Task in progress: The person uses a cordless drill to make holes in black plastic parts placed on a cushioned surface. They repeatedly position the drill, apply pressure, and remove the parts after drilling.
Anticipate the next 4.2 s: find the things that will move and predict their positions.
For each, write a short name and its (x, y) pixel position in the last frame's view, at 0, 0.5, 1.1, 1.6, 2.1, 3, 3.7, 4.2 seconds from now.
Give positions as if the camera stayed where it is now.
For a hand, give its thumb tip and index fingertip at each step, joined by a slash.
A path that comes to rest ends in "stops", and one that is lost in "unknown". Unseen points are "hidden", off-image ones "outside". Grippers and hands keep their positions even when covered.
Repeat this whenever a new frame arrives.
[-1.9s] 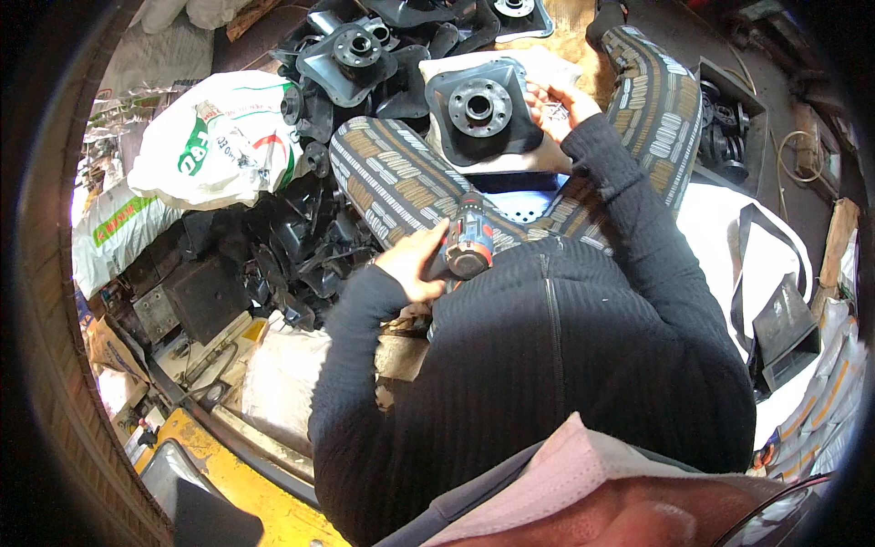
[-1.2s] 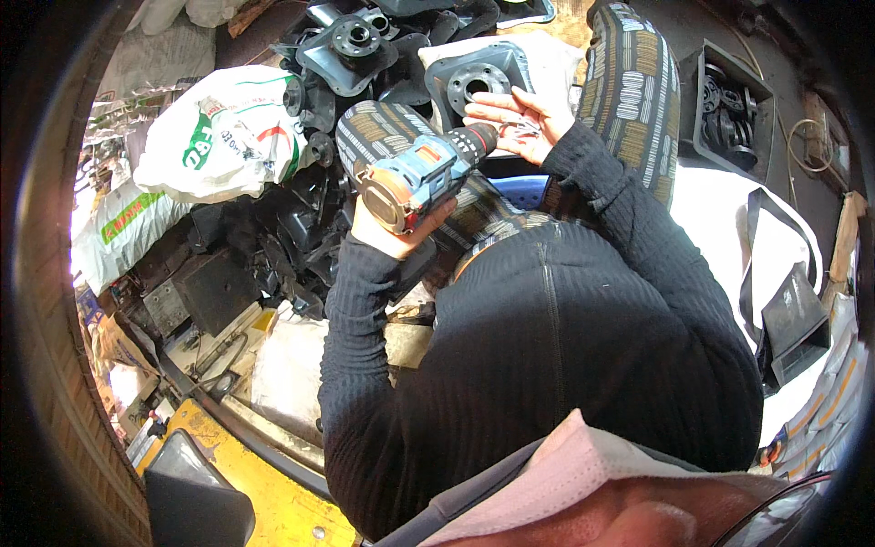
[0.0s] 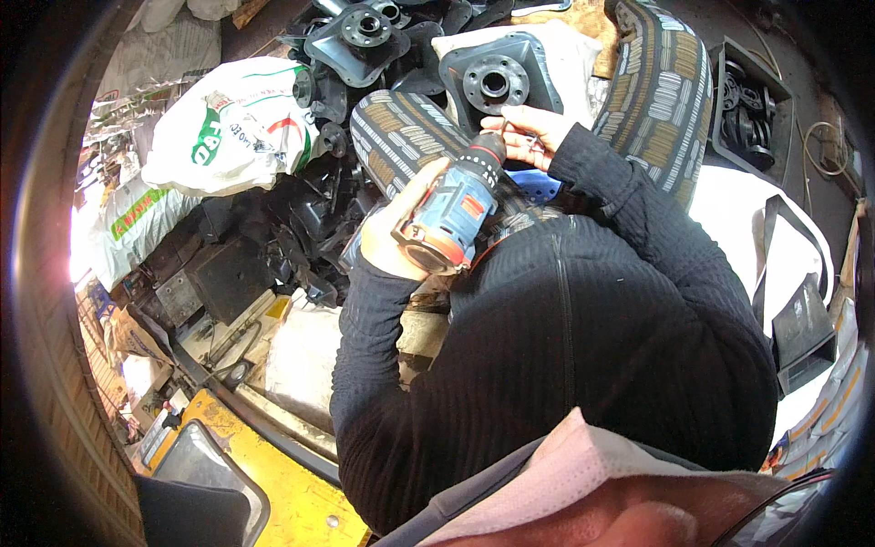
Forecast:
blue and red cordless drill: (451, 208) (390, 125) (397, 107) (386, 86) (394, 75) (396, 86) (407, 111) (412, 100)
left hand: (465, 241)/(438, 166) (413, 157)/(400, 123) (412, 139)/(402, 101) (410, 115)/(400, 110) (418, 105)/(411, 75) (414, 117)/(405, 94) (408, 144)/(393, 115) (417, 133)/(408, 100)
right hand: (507, 113)/(488, 124) (534, 81)/(535, 89) (505, 86)/(508, 94) (500, 76)/(506, 90) (500, 76)/(508, 87) (498, 77)/(508, 90) (507, 92)/(524, 103) (519, 76)/(522, 88)

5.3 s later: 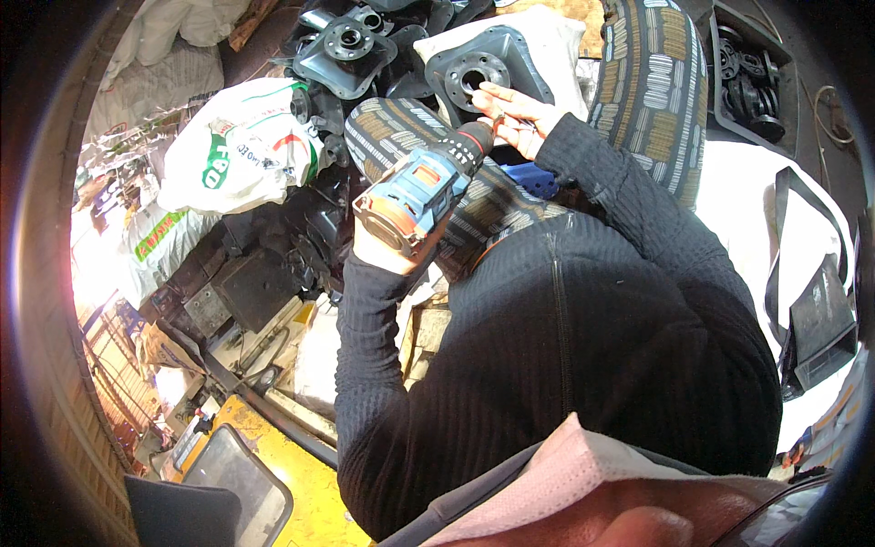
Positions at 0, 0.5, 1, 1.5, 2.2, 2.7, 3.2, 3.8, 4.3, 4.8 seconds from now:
blue and red cordless drill: (418, 191) (408, 187) (404, 147) (422, 154) (419, 165) (445, 181) (437, 175) (417, 151) (426, 136) (456, 130)
handful of small screws: (524, 124) hidden hidden hidden (552, 103) (539, 112) (534, 115) hidden hidden hidden
left hand: (446, 213)/(443, 182) (436, 213)/(436, 183) (414, 181)/(402, 148) (422, 172)/(421, 133) (446, 191)/(441, 154) (469, 207)/(467, 173) (463, 203)/(461, 166) (440, 181)/(435, 148) (431, 169)/(422, 133) (445, 126)/(454, 107)
right hand: (504, 102)/(484, 90) (526, 97)/(513, 106) (497, 85)/(506, 91) (496, 94)/(503, 103) (549, 77)/(528, 69) (533, 84)/(509, 75) (524, 86)/(501, 82) (541, 80)/(531, 77) (494, 89)/(504, 100) (495, 92)/(502, 106)

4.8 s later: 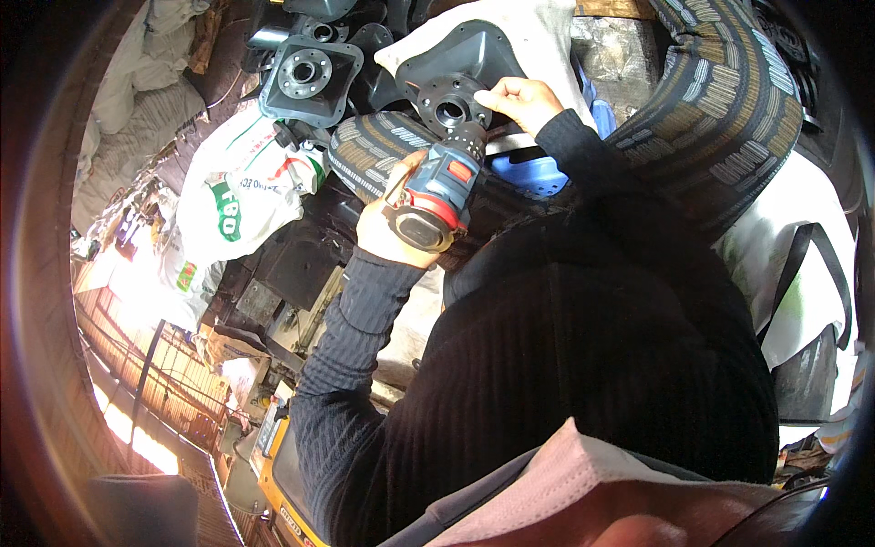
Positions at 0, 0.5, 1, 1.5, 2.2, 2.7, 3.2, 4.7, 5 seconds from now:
blue and red cordless drill: (437, 191) (421, 194) (418, 214) (416, 211) (409, 216) (384, 172) (389, 143) (475, 249) (475, 249)
black square plastic base with round flange: (458, 85) (455, 102) (455, 102) (455, 102) (455, 102) (461, 85) (456, 81) outside outside
handful of small screws: hidden (542, 97) (529, 141) (520, 149) hidden hidden hidden hidden hidden
left hand: (425, 196)/(431, 158) (452, 231)/(427, 191) (454, 249)/(432, 221) (450, 243)/(430, 217) (441, 249)/(427, 227) (418, 208)/(394, 172) (400, 184)/(375, 129) (436, 249)/(420, 246) (537, 242)/(520, 247)
right hand: (479, 100)/(491, 108) (540, 56)/(499, 61) (508, 103)/(472, 103) (484, 123)/(472, 126) (491, 104)/(482, 108) (492, 69)/(494, 71) (472, 96)/(483, 96) outside outside

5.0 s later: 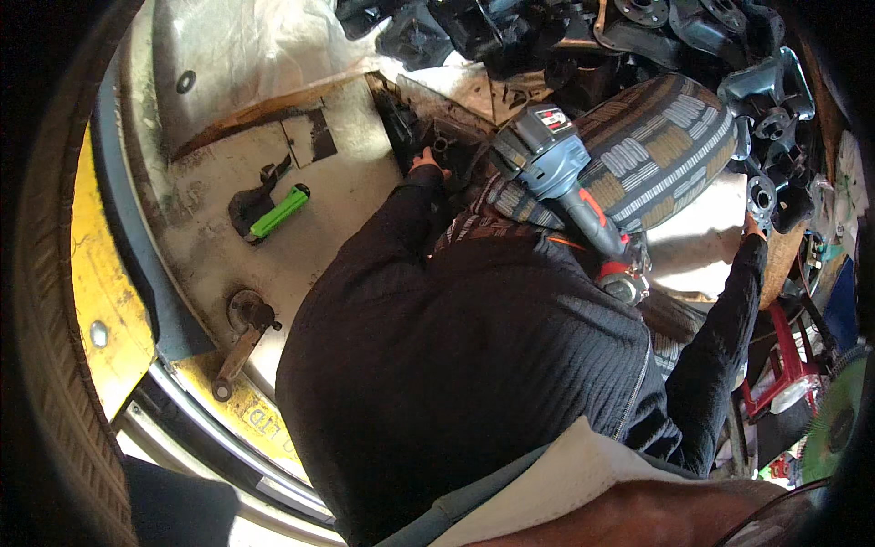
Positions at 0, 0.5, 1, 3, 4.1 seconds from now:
blue and red cordless drill: (581, 205) (581, 205) (581, 205) (581, 205) (693, 252)
black square plastic base: (444, 145) (448, 119) (452, 106) (721, 240) (721, 240)
round black flange with holes: hidden hidden hidden (733, 287) (732, 256)
left hand: (449, 167)/(429, 144) (466, 135)/(450, 126) (468, 119)/(457, 111) (670, 205)/(686, 196) (662, 281)/(696, 275)
right hand: (752, 215)/(749, 228) (762, 285)/(758, 272) (723, 304)/(722, 288) (730, 313)/(733, 303) (725, 288)/(732, 258)

